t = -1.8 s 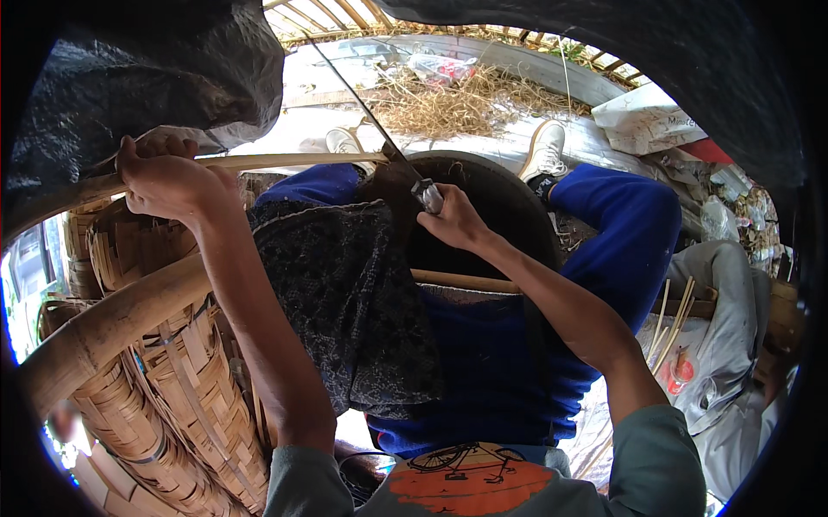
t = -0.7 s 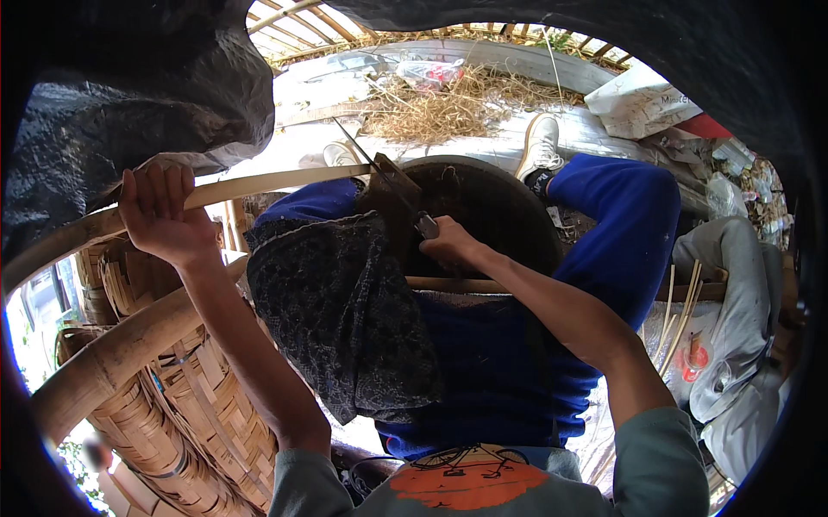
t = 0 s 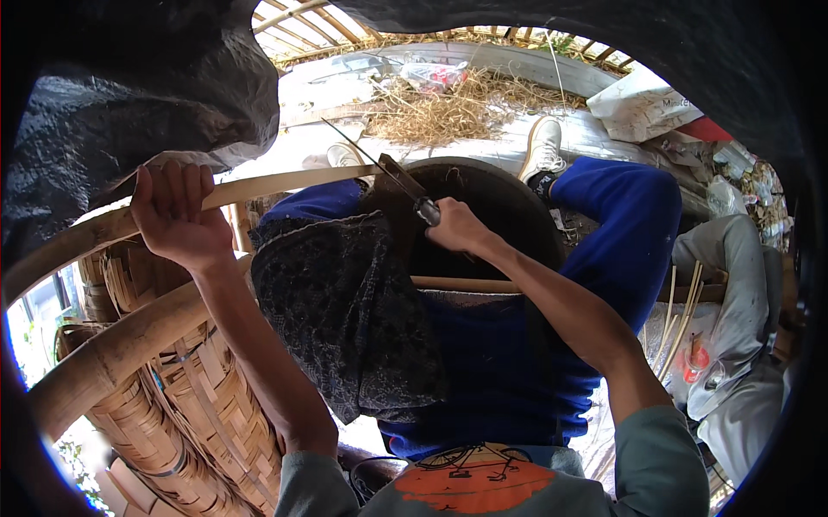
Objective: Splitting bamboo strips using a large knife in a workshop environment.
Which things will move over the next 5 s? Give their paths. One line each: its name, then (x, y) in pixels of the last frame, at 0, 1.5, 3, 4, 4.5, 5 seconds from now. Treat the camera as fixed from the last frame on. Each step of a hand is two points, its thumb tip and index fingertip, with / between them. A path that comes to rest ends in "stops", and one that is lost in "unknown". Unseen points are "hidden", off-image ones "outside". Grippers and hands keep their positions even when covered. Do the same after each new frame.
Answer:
large knife with metal handle: (383, 171) (396, 166) (357, 158) (361, 177) (356, 184) (361, 184)
left hand: (136, 174)/(161, 216) (131, 193)/(172, 225) (141, 161)/(172, 171) (148, 200)/(176, 216) (149, 212)/(176, 226) (152, 204)/(178, 220)
right hand: (431, 229)/(437, 218) (438, 226)/(445, 220) (419, 238)/(422, 226) (414, 239)/(420, 230) (416, 248)/(420, 244) (407, 249)/(405, 234)

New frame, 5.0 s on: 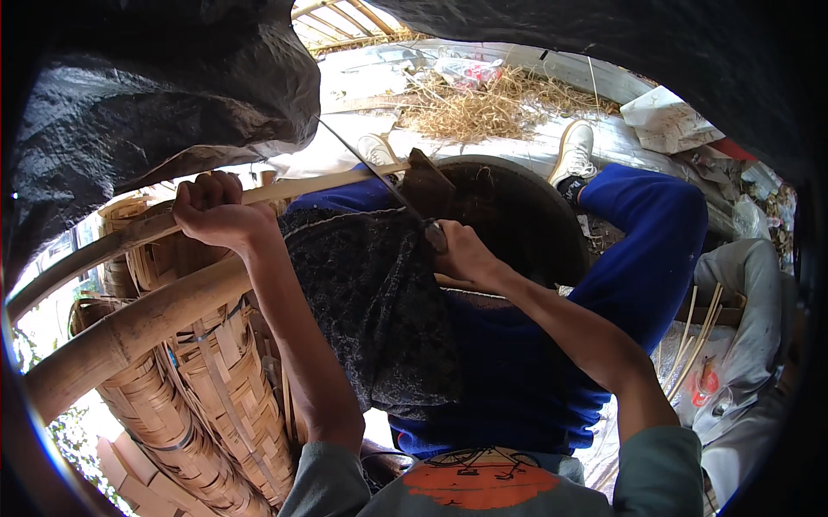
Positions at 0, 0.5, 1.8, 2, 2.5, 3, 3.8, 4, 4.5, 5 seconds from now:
large knife with metal handle: (388, 185) (400, 177) (394, 168) (396, 165) (419, 185) (410, 177) (423, 177) (405, 154) (408, 159) (421, 114)
long bamboo strip: (254, 195) (256, 189) (248, 193) (245, 188) (247, 181) (252, 180) (256, 179) (251, 189) (176, 211) (105, 151)
left hand: (176, 196)/(202, 213) (176, 187)/(204, 192) (172, 196)/(199, 211) (169, 185)/(197, 197) (172, 180)/(199, 195) (176, 174)/(204, 186) (179, 169)/(203, 193) (178, 176)/(199, 201) (181, 176)/(206, 197) (237, 132)/(246, 153)
right hand: (430, 252)/(429, 236) (446, 240)/(449, 229) (441, 237)/(448, 229) (450, 243)/(455, 233) (457, 244)/(462, 235) (456, 238)/(460, 229) (458, 243)/(464, 237) (449, 229)/(454, 221) (449, 234)/(455, 220) (461, 206)/(469, 212)

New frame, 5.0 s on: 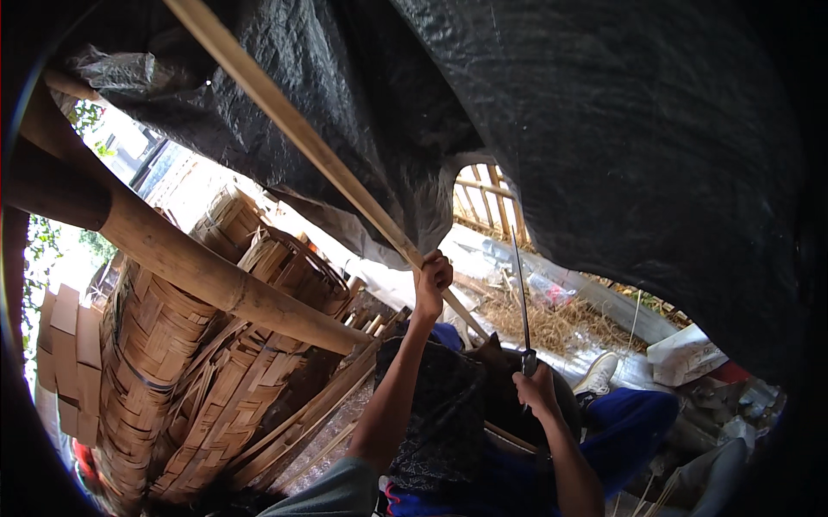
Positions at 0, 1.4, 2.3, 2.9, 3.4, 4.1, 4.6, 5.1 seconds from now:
large knife with metal handle: (524, 310) (797, 278) (647, 298) (604, 274) (602, 296) (616, 333) (588, 330) (573, 330)
long bamboo strip: (349, 185) (736, 162) (491, 291) (487, 303) (461, 310) (450, 304) (415, 293) (406, 289)
left hand: (439, 259)/(433, 273) (638, 252)/(617, 273) (576, 336)/(553, 321) (542, 318)/(534, 309) (390, 254)/(419, 271) (405, 205)/(400, 272) (342, 179)/(339, 248) (348, 175)/(346, 244)
right hand: (518, 375)/(521, 381) (713, 384)/(720, 390) (605, 365)/(621, 349) (572, 350)/(586, 346) (551, 360)/(561, 353) (583, 383)/(589, 391) (557, 395)/(565, 404) (538, 410)/(550, 414)

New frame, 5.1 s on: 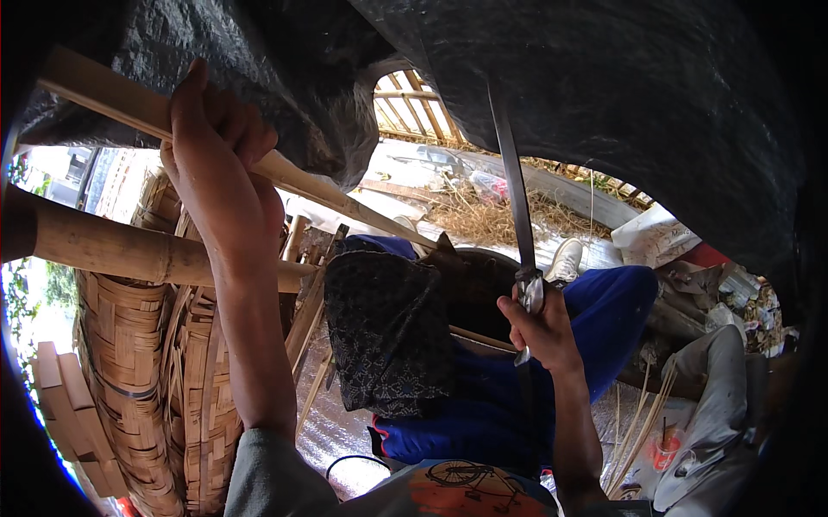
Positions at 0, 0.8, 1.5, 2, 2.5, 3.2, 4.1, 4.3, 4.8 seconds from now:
large knife with metal handle: (519, 207) (439, 214) (468, 205) (453, 234) (459, 212) (477, 152) (586, 203) (592, 207) (573, 218)
long bamboo strip: (285, 174) (306, 92) (357, 85) (357, 111) (278, 73) (275, 79) (313, 101) (321, 106) (284, 125)
left hand: (197, 72)/(207, 141) (304, 10)/(300, 68) outside/(353, 30) outside/(358, 31) unknown
right hand: (501, 303)/(516, 305) (445, 349)/(452, 335) (457, 355)/(468, 348) (468, 364)/(477, 346) (472, 358)/(476, 332) (468, 328)/(472, 280) (559, 349)/(570, 338) (564, 350)/(576, 338) (547, 357)/(559, 335)

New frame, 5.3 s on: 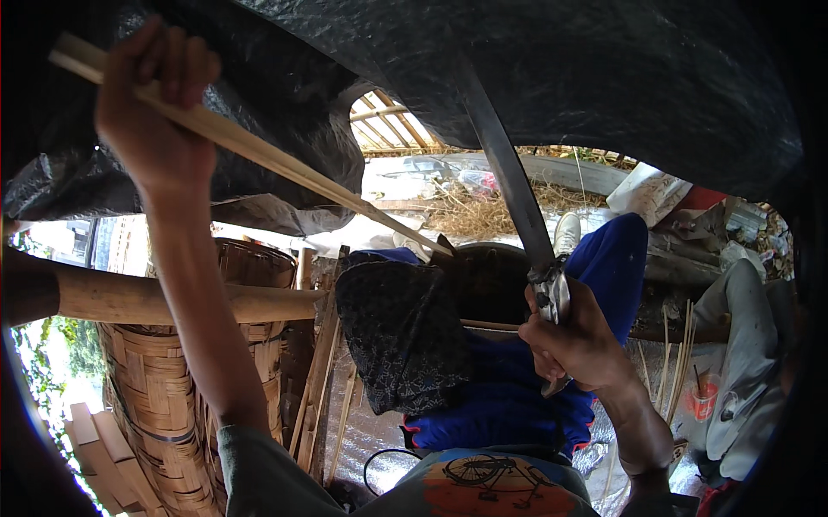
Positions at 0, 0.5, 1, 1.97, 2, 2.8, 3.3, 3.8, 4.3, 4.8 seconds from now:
large knife with metal handle: (517, 194) (411, 240) (401, 221) (465, 177) (473, 163) (504, 211) (477, 220) (483, 205) (503, 207) (519, 216)
long bamboo strip: (265, 154) (267, 146) (264, 137) (293, 144) (292, 143) (255, 174) (297, 160) (275, 165) (263, 151) (274, 153)
left hand: (155, 25)/(148, 83) (186, 55)/(188, 105) (202, 47)/(198, 92) (228, 24)/(214, 87) (229, 21)/(215, 84) (98, 69)/(105, 103) (221, 58)/(218, 107) (200, 53)/(211, 109) (143, 19)/(144, 63) (159, 52)/(214, 51)
right hand: (530, 329)/(536, 314) (454, 357)/(447, 334) (446, 357)/(433, 322) (470, 338)/(464, 306) (469, 339)/(464, 303) (516, 334)/(522, 318) (499, 355)/(495, 328) (506, 356)/(498, 317) (516, 350)/(511, 321) (527, 350)/(530, 329)

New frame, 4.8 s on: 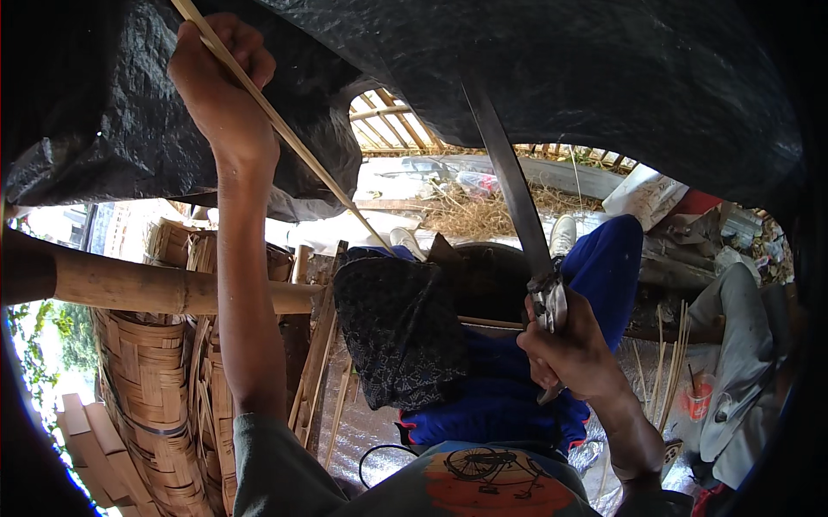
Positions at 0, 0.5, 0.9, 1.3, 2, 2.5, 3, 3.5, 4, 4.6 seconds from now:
large knife with metal handle: (520, 207) (531, 199) (500, 190) (404, 221) (423, 243) (434, 266) (440, 274) (450, 224) (435, 278) (454, 227)
long bamboo strip: (287, 134) (283, 138) (290, 144) (310, 145) (291, 140) (292, 139) (292, 135) (290, 140) (298, 143) (258, 175)
left hand: (183, 29)/(236, 33) (104, 43)/(155, 39) (171, 32)/(209, 47) (184, 16)/(225, 33) (175, 26)/(216, 45) (170, 34)/(207, 50) (182, 20)/(213, 36) (232, 2)/(237, 59) (229, 21)/(236, 65) (103, 139)/(189, 97)
right hand: (527, 338)/(530, 318) (533, 333)/(546, 323) (508, 340)/(514, 318) (450, 360)/(447, 332) (458, 352)/(452, 327) (453, 357)/(457, 342) (452, 353)/(457, 344) (472, 346)/(469, 320) (450, 363)/(449, 351) (483, 351)/(479, 322)

